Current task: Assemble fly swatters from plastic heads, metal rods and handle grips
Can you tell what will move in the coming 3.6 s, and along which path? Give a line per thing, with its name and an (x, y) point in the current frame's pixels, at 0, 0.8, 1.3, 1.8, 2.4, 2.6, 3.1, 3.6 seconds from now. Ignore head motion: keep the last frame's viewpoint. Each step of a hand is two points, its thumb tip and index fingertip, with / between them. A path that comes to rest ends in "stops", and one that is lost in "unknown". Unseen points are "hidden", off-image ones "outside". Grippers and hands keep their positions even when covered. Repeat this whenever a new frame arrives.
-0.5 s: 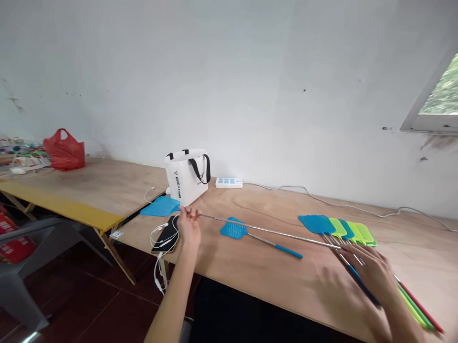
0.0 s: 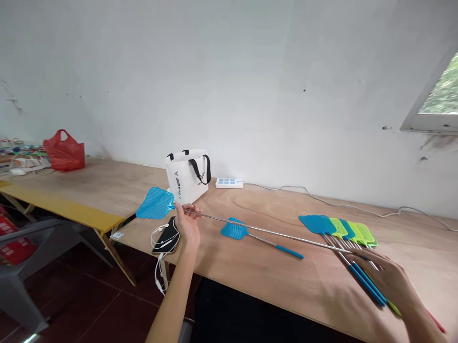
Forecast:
blue telescopic fly swatter: (256, 229) (259, 239) (259, 233) (253, 225) (251, 223) (251, 226) (256, 235) (257, 235)
left hand: (174, 201)/(190, 208) (268, 236)/(277, 247) (268, 237)/(271, 248) (228, 211)/(233, 216) (190, 201)/(196, 207) (195, 203)/(203, 210) (257, 230)/(268, 236) (263, 234)/(274, 244)
right hand: (355, 256)/(350, 253) (281, 250)/(277, 249) (280, 249)/(274, 247) (300, 243)/(297, 249) (331, 250)/(328, 248) (328, 252)/(323, 250) (287, 251)/(280, 252) (280, 252)/(271, 250)

